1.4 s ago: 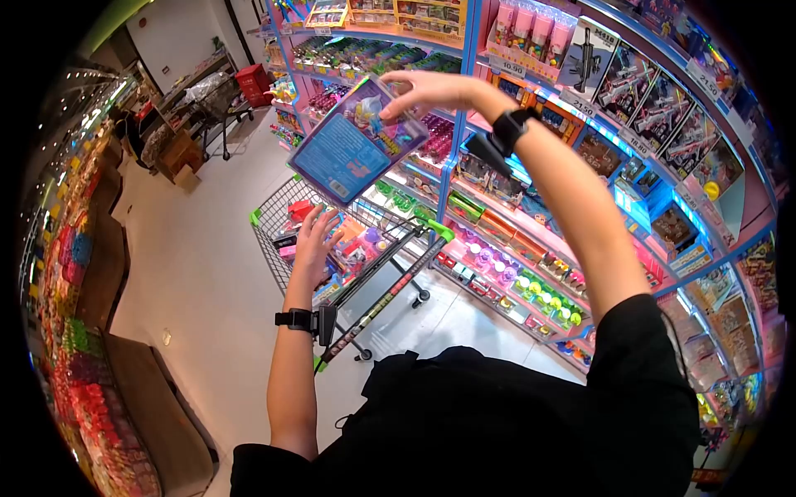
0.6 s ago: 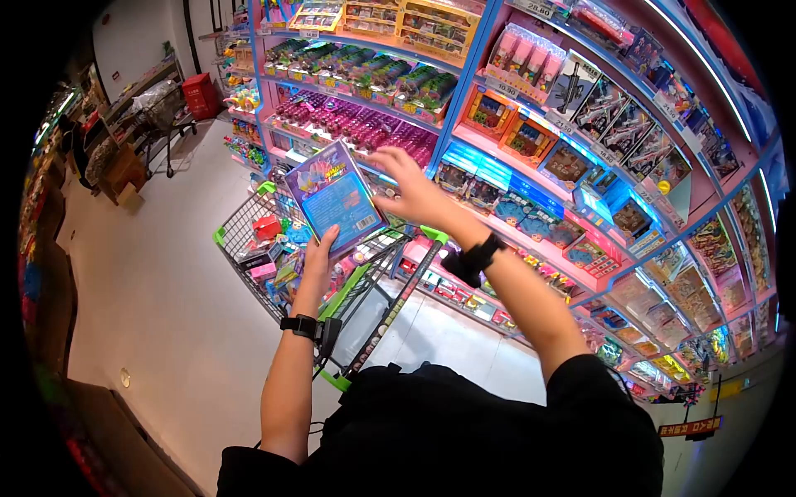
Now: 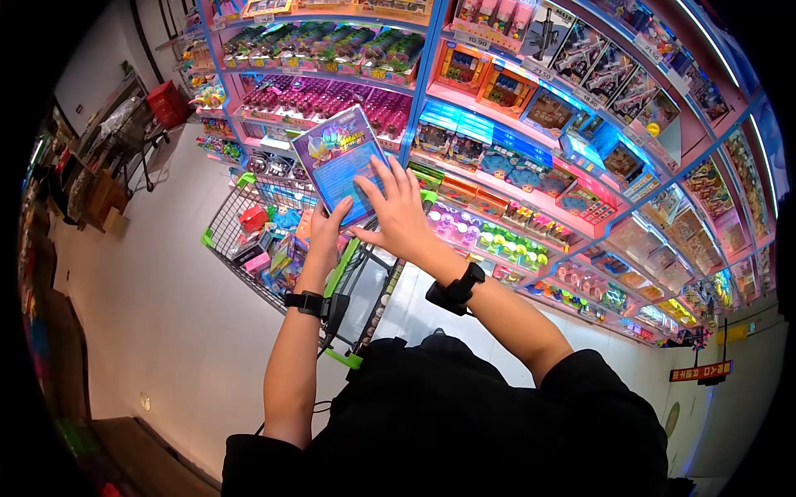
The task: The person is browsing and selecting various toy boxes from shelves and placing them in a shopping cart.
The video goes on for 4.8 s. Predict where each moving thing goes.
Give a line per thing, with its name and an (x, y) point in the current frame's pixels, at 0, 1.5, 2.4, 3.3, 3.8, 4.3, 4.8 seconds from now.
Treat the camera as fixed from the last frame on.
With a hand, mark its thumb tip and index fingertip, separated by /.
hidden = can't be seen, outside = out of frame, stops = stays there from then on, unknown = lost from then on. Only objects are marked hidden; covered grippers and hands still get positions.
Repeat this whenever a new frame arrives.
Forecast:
purple toy box with yellow disc: (345, 166) (391, 177) (553, 163) (671, 230) (641, 201) (637, 198) (648, 183)
left hand: (348, 199)/(342, 192) (384, 207)/(358, 188) (535, 183)/(518, 156) (668, 236)/(659, 221) (637, 207)/(624, 188) (627, 198)/(623, 177) (627, 183)/(630, 159)
right hand: (357, 230)/(358, 181) (431, 198)/(414, 191) (576, 201)/(567, 185) (672, 256)/(668, 244) (648, 225)/(641, 216) (652, 201)/(656, 199) (662, 187)/(671, 168)

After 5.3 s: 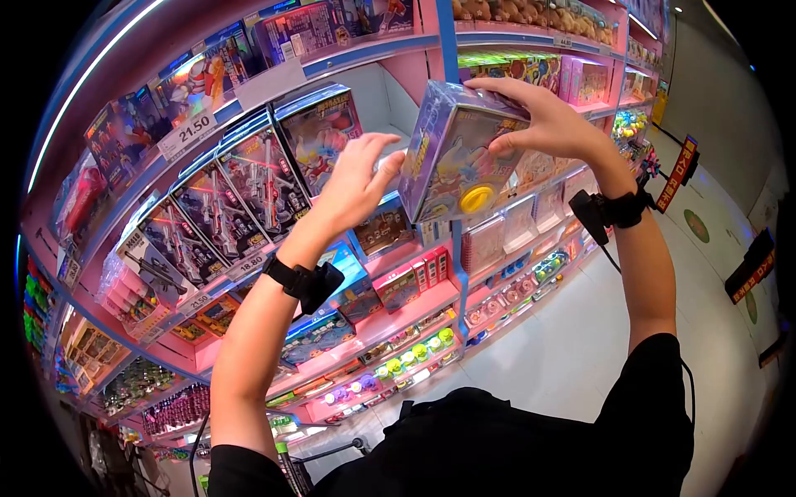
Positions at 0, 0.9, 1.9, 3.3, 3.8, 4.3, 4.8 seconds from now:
purple toy box with yellow disc: (463, 152) (412, 104) (388, 116) (390, 126) stops
purple toy box with yellow disc: (321, 134) (326, 149) stops
left hand: (398, 162)/(393, 135) (359, 113)/(337, 82) (354, 133)/(335, 84) (351, 133)/(334, 82) (359, 130)/(333, 84) (367, 116)/(330, 83) (336, 133)/(332, 101)
right hand: (496, 151)/(470, 85) (445, 92)/(423, 51) (414, 111)/(403, 88) (390, 110)/(377, 72) (378, 131)/(362, 80) (376, 129)/(361, 80) (349, 133)/(338, 78)

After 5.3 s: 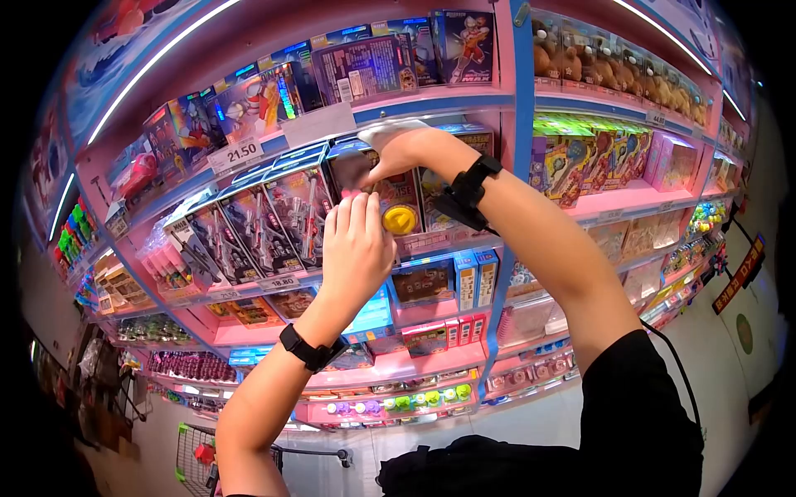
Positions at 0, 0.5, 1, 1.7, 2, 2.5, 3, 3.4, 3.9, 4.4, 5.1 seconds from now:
purple toy box with yellow disc: (377, 190) (377, 193) (369, 205) stops
left hand: (385, 233)/(374, 195) (377, 239)/(369, 201) (385, 285)/(382, 250) (403, 399)/(398, 380) (388, 407)/(381, 390) (333, 458)/(319, 443) outside outside outside outside (239, 482)/(233, 480)
right hand: (364, 188)/(381, 157) (369, 188)/(388, 149) (480, 250)/(476, 222) (487, 373)/(485, 365) (468, 379)/(465, 370) (399, 409)/(396, 399) (296, 490)/(292, 479) outside outside (246, 470)/(242, 462) (247, 442)/(243, 436)

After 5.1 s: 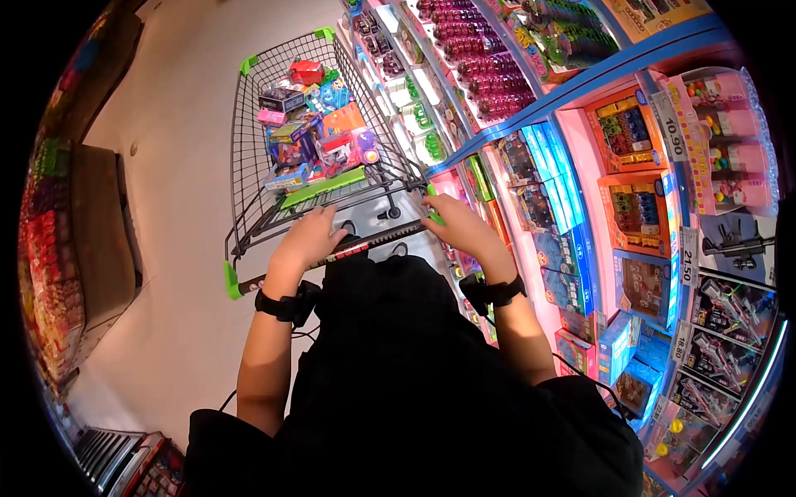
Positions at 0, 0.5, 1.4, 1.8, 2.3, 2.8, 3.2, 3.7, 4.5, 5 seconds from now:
clear box with red toy: (338, 153) (338, 153) (324, 125) (302, 104) (335, 76) stops
purple and green toy box: (296, 137) (296, 137) (296, 137) (296, 137) (309, 130) (289, 114) (265, 111) (284, 118) stops
orange toy car puzzle box: (343, 121) (343, 121) (343, 121) (343, 121) (343, 121) (343, 121) (343, 121) (350, 117) (321, 99) (316, 127)
left hand: (344, 234)/(334, 212) (312, 171)/(312, 154) (323, 142)/(313, 140) (271, 139)/(268, 129) (327, 129)/(310, 117) (298, 104)/(301, 93) (269, 89)/(270, 82) (339, 120)/(336, 109) (311, 110)/(309, 98) (303, 147)/(309, 137)
right hand: (425, 221)/(426, 203) (377, 137)/(378, 109) (377, 128)/(378, 117) stops

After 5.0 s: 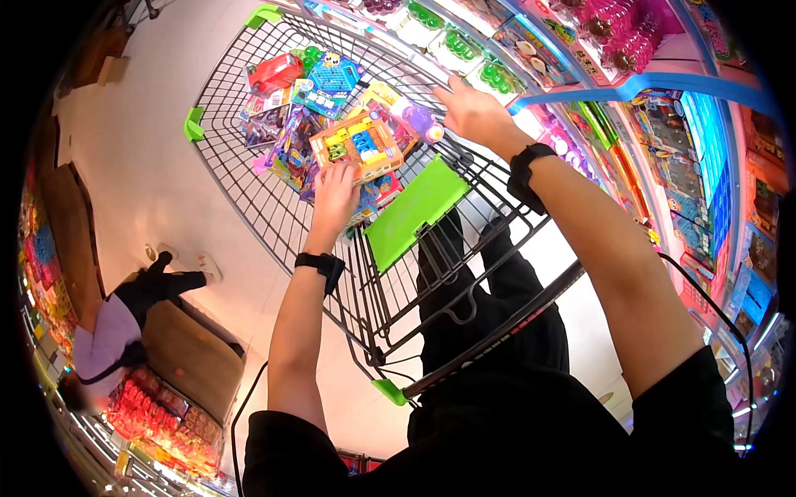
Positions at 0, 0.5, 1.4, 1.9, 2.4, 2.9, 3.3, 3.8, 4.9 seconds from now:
orange toy car puzzle box: (356, 148) (368, 147) (372, 182) (579, 276) (666, 316) (715, 349) (634, 388) (605, 403) (592, 353)
left hand: (356, 183)/(355, 167) (361, 164)/(339, 153) (337, 217)/(337, 194) (503, 291)/(487, 240) (609, 330)/(594, 288) (617, 358)/(601, 307) (584, 379)/(568, 321) (552, 380)/(548, 332) (552, 353)/(547, 306)
right hand: (450, 117)/(439, 94) (453, 115)/(440, 95) (464, 195)/(462, 158) (599, 287)/(589, 227) (654, 307)/(651, 264) (731, 310)/(748, 272) (667, 372)/(671, 321) (636, 407)/(680, 340) (612, 360)/(627, 319)

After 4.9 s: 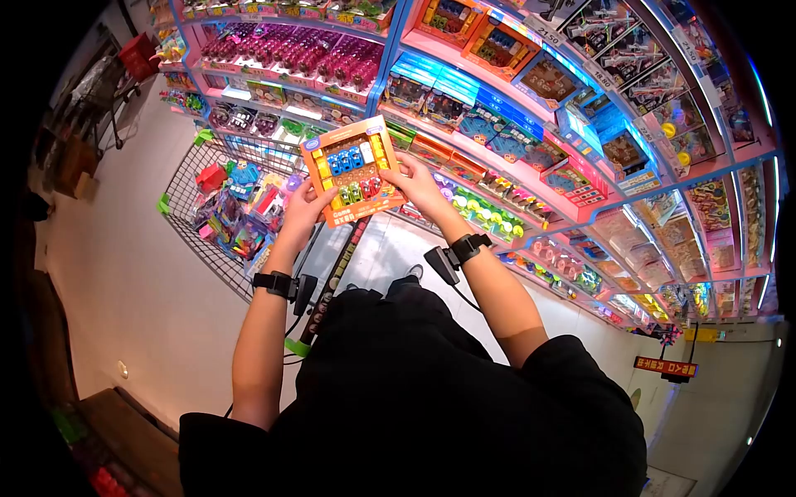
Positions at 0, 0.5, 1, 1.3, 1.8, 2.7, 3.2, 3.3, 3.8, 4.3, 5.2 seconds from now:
orange toy car puzzle box: (353, 170) (327, 161) (346, 170) (353, 168) (355, 171) (362, 179) (405, 136) (409, 129) (358, 144) (365, 167) (545, 187)
left hand: (335, 189)/(327, 176) (323, 161)/(328, 150) (313, 180)/(324, 164) (326, 186)/(332, 168) (327, 188)/(330, 172) (340, 173)/(340, 171) (353, 163)/(344, 143) (365, 156)/(355, 135) (331, 151)/(343, 144) (327, 175)/(340, 165) (524, 175)/(519, 165)
right hand: (380, 173)/(380, 156) (338, 204)/(339, 167) (388, 162)/(378, 154) (393, 176)/(390, 151) (396, 177)/(392, 154) (396, 184)/(395, 172) (431, 150)/(434, 138) (421, 151)/(434, 135) (382, 172)/(389, 150) (399, 162)/(400, 151) (567, 205)/(568, 196)

